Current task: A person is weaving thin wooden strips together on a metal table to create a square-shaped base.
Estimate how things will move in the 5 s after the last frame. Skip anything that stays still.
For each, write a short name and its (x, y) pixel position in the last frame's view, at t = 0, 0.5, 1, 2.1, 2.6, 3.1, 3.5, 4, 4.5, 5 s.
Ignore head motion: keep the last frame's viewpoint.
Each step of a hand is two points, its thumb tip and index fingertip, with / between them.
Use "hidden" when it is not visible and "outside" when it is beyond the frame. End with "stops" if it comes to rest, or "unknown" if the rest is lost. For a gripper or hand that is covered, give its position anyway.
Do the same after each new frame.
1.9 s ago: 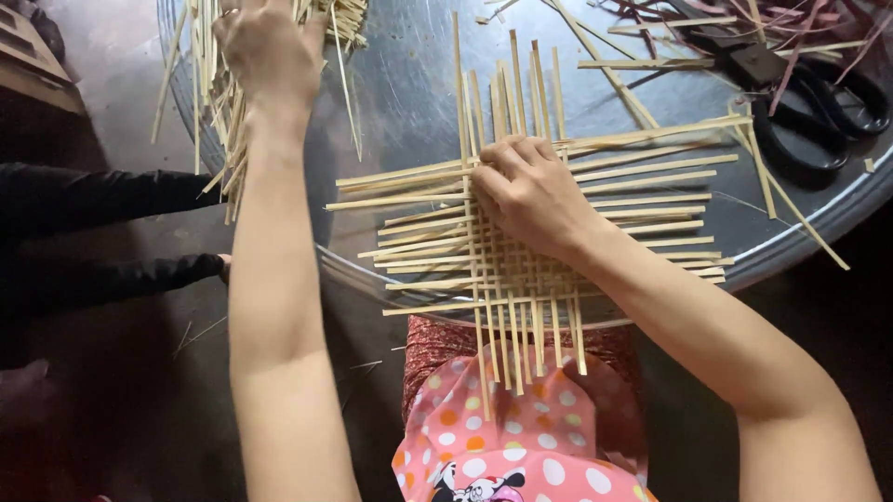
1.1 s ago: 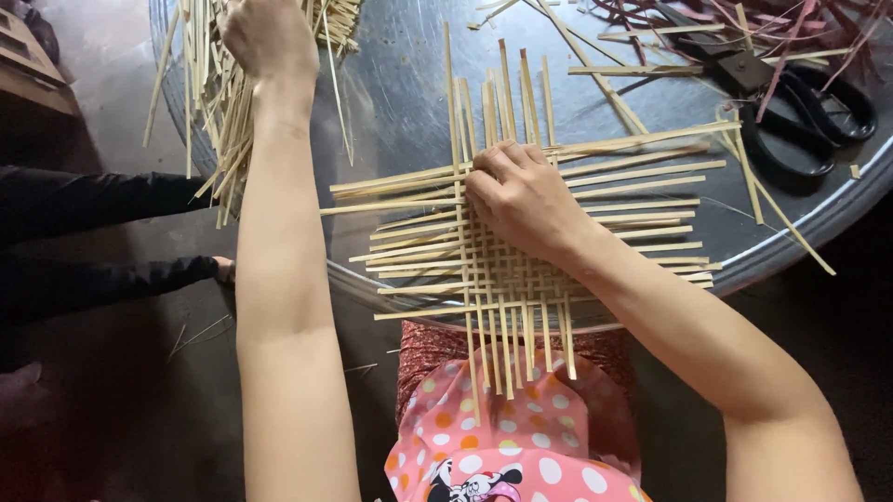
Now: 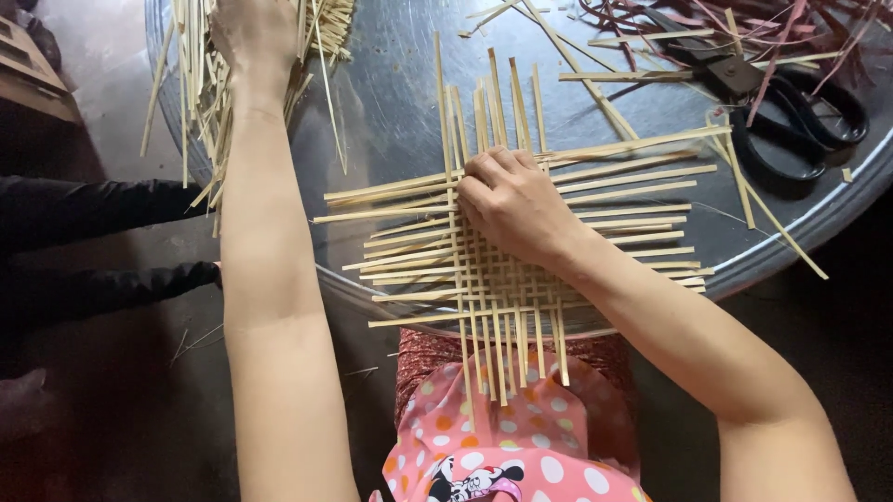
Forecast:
long thin wooden strip: hidden hidden hidden hidden hidden hidden hidden (254, 23) (274, 72) (148, 190)
left hand: outside outside outside/(281, 2) (266, 11)/(284, 10) outside/(292, 9) (291, 14)/(299, 11) (299, 15)/(307, 20) (256, 53)/(258, 58) (254, 178)/(255, 175) (186, 335)/(171, 334)

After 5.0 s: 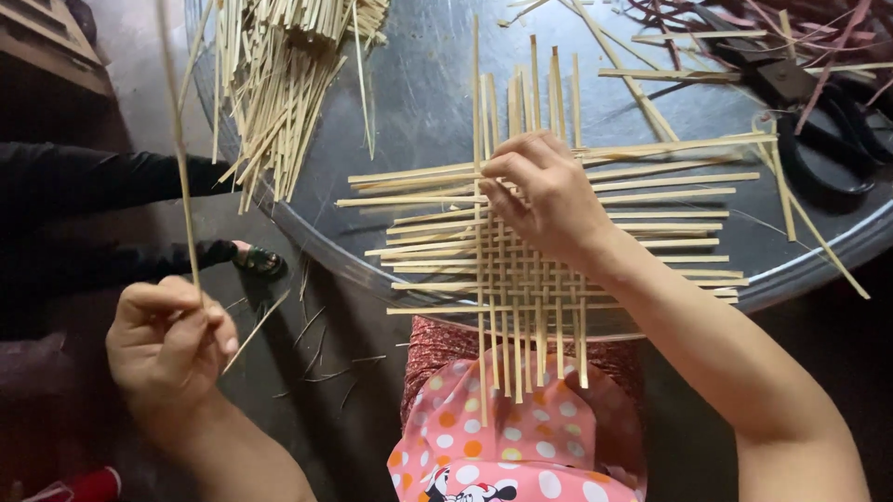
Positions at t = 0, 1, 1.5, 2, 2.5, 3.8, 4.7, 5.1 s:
long thin wooden strip: (181, 160) (583, 112) (614, 99) (591, 101) (490, 76) (485, 64) (556, 88) (532, 63)
left hand: (209, 308)/(195, 305) (517, 248)/(484, 164) (432, 221)/(450, 170) (564, 143)/(566, 67) (493, 71)/(494, 88) (490, 63)/(471, 79) (505, 121)/(496, 129) (487, 99)/(496, 94)
right hand: (483, 185)/(486, 175) (591, 89)/(567, 121) (619, 77)/(594, 107) (523, 164)/(503, 169) (509, 176)/(493, 163) (470, 182)/(481, 176) (491, 151)/(498, 139) (502, 144)/(493, 136)

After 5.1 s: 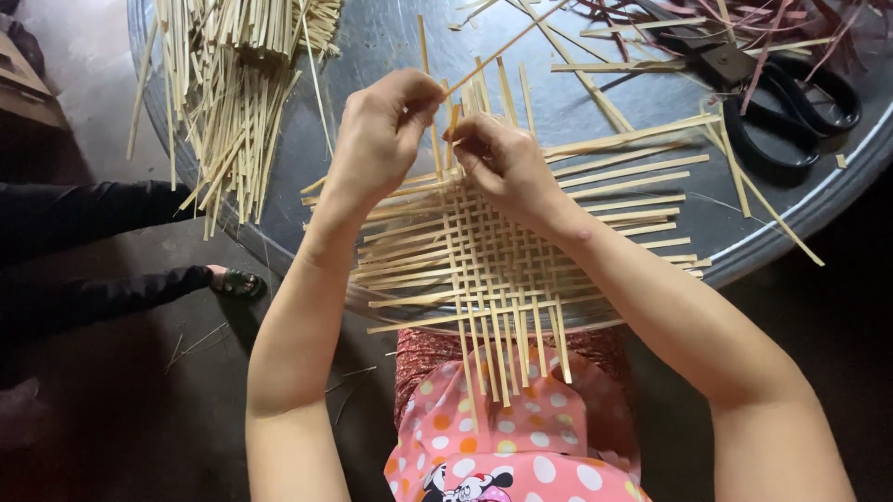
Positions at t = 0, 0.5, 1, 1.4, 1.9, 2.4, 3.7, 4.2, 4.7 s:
long thin wooden strip: (476, 70) (503, 78) (526, 99) (499, 78) (505, 76) (504, 88) (482, 45) (475, 49) (473, 47)
left hand: (436, 108)/(445, 103) (452, 119)/(451, 126) (453, 127)/(455, 134) (447, 115)/(441, 129) (450, 116)/(439, 134) (452, 119)/(435, 138) (441, 98)/(440, 116) stops
right hand: (458, 150)/(448, 143) (488, 132)/(475, 125) (463, 143)/(472, 131) (467, 145)/(471, 132) (479, 144)/(473, 131) (483, 140)/(489, 125) (490, 145)/(491, 138) stops

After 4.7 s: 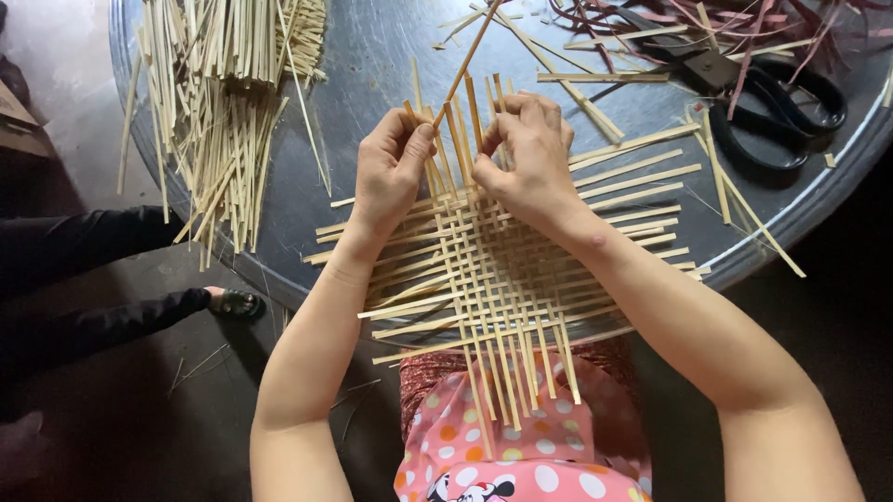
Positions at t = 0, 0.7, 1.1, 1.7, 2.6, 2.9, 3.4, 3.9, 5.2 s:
long thin wooden strip: (462, 72) (499, 111) (499, 106) (477, 82) (499, 101) (500, 98) (504, 114) (486, 131) (494, 149)
left hand: (430, 126)/(434, 134) (448, 144)/(435, 162) (445, 138)/(436, 154) (435, 130)/(433, 142) (443, 135)/(441, 147) (444, 134)/(439, 148) (447, 148)/(442, 150) (431, 140)/(416, 96) (522, 138)/(520, 145)
right hand: (480, 163)/(488, 156) (497, 158)/(498, 150) (495, 142)/(501, 139) (511, 160)/(507, 155) (534, 132)/(531, 132) (545, 138)/(538, 137) (528, 177)/(540, 150) (489, 301)/(489, 253) (493, 299)/(489, 252)

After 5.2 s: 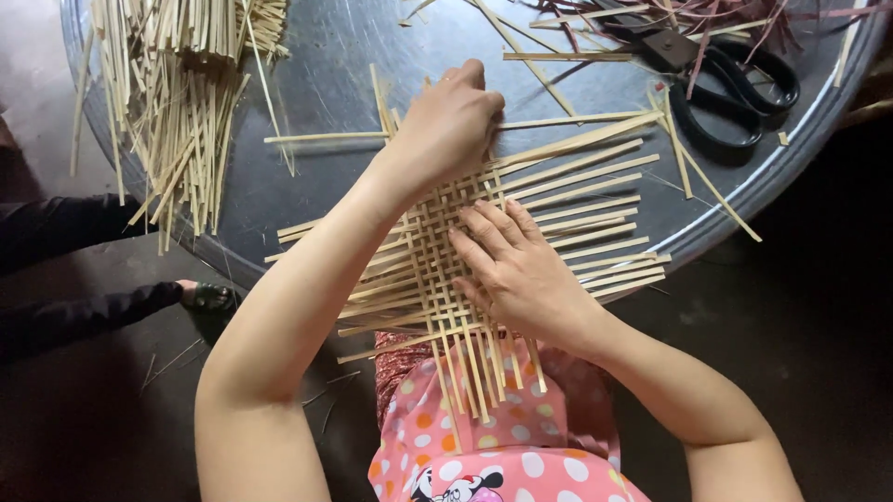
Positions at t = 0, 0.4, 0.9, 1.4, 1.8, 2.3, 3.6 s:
long thin wooden strip: (458, 130) (465, 145) (462, 149) (457, 149) (462, 150) (459, 153) (462, 158)
left hand: (484, 118)/(483, 125) (487, 145)/(485, 143) (462, 223)/(420, 153) (460, 221)/(421, 151) (458, 216)/(420, 157) (457, 215)/(421, 165) (452, 212)/(425, 171)
right hand: (454, 279)/(450, 232) (454, 279)/(448, 233) (474, 212)/(475, 157) (459, 201)/(466, 133) (461, 203)/(476, 145) (457, 205)/(453, 155) (439, 195)/(462, 162)

